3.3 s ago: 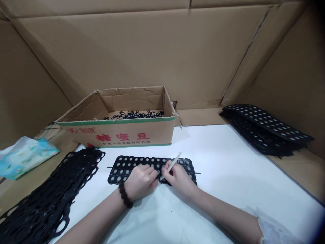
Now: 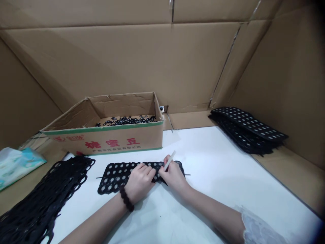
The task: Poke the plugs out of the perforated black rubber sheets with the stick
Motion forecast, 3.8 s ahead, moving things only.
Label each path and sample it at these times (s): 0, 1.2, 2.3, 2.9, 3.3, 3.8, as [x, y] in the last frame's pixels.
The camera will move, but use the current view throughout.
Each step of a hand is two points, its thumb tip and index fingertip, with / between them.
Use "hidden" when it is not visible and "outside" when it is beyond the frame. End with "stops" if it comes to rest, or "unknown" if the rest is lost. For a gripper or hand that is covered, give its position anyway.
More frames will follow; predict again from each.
white stick: [169, 162] [170, 154] [171, 158] [170, 165] [173, 163] [172, 160]
left hand: [152, 176]/[152, 179] [149, 171]/[153, 170] [150, 163]/[150, 161] [151, 167]/[152, 167] [151, 166]/[152, 166] [151, 165]/[150, 168]
right hand: [164, 168]/[166, 166] [164, 159]/[166, 158] [163, 159]/[166, 161] [161, 165]/[160, 169] [163, 162]/[164, 169] [163, 159]/[166, 168]

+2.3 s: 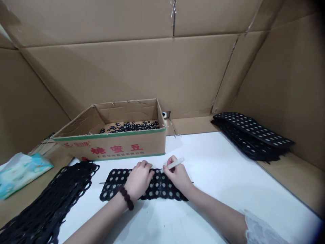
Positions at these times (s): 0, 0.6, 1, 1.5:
white stick: [174, 164] [173, 171] [176, 170] [175, 167]
left hand: [153, 170]/[153, 167] [154, 173]/[155, 174] [154, 172]/[155, 173] [154, 172]/[153, 175]
right hand: [166, 166]/[169, 167] [164, 172]/[163, 176] [166, 168]/[167, 176] [166, 165]/[169, 175]

